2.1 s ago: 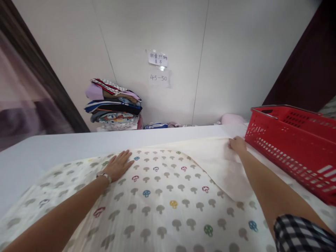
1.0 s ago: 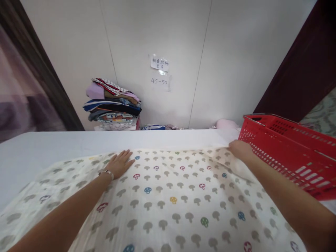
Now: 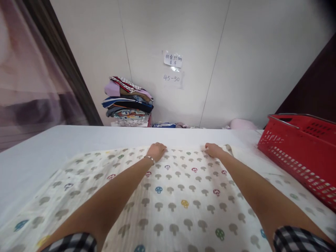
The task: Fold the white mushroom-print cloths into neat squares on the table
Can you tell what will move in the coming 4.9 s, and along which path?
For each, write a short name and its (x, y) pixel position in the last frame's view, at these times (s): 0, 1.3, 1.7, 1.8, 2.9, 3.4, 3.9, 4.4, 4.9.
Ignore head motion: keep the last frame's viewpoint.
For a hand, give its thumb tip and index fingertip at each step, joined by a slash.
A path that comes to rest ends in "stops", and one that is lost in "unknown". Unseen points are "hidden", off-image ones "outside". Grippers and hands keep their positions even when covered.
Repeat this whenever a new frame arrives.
white mushroom-print cloth: (176, 201) (175, 193) (175, 193) (175, 193) (173, 191) (173, 200) (174, 205) (171, 197) (178, 201)
left hand: (165, 149)/(166, 150) (175, 152)/(175, 146) (177, 168)/(176, 157) (176, 171)/(175, 160) unknown
right hand: (207, 151)/(206, 149) (202, 148)/(202, 145) (208, 158)/(207, 153) (210, 160)/(209, 154) outside outside (316, 212)/(311, 200) (267, 171)/(274, 167) (272, 186)/(271, 185)

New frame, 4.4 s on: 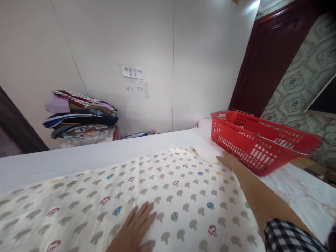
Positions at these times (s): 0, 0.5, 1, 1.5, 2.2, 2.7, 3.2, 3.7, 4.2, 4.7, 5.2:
white mushroom-print cloth: (139, 206) (140, 207) (139, 215) (139, 215) (141, 212) (142, 213) (141, 212) (141, 212) (141, 216) stops
left hand: (150, 241)/(158, 216) (151, 241)/(159, 215) (180, 209)/(183, 201) (197, 176)/(196, 175) (201, 164)/(198, 162) (203, 167)/(202, 163) (205, 170)/(199, 165) (197, 155)/(201, 159) (198, 175)/(197, 174) (196, 181)/(195, 178) (191, 174)/(194, 177)
right hand: (218, 157)/(222, 153) (216, 167)/(216, 167) (207, 174)/(209, 168) (224, 160)/(225, 157) (226, 161)/(228, 156) (224, 163)/(227, 157) (225, 163)/(227, 158) (224, 164)/(225, 159) (205, 178)/(202, 174) (204, 181)/(198, 176) (201, 187)/(194, 183)

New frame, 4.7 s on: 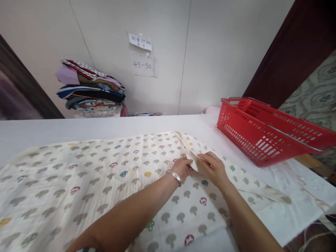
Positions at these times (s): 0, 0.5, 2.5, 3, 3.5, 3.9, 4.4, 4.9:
white mushroom-print cloth: (142, 182) (142, 182) hidden (140, 176) stops
left hand: (194, 161)/(193, 158) (190, 154)/(192, 157) (177, 166)/(181, 163) stops
right hand: (201, 162)/(196, 156) (198, 166)/(191, 162) unknown

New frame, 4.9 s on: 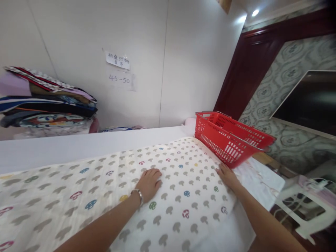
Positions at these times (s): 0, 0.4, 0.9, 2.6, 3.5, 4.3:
white mushroom-print cloth: (118, 203) (119, 201) (118, 203) (125, 197) (124, 195) (124, 195)
right hand: (218, 169)/(218, 164) (217, 162)/(215, 162) (215, 155)/(214, 156) (206, 149)/(205, 147) (197, 147)/(198, 146) (201, 144)/(203, 143)

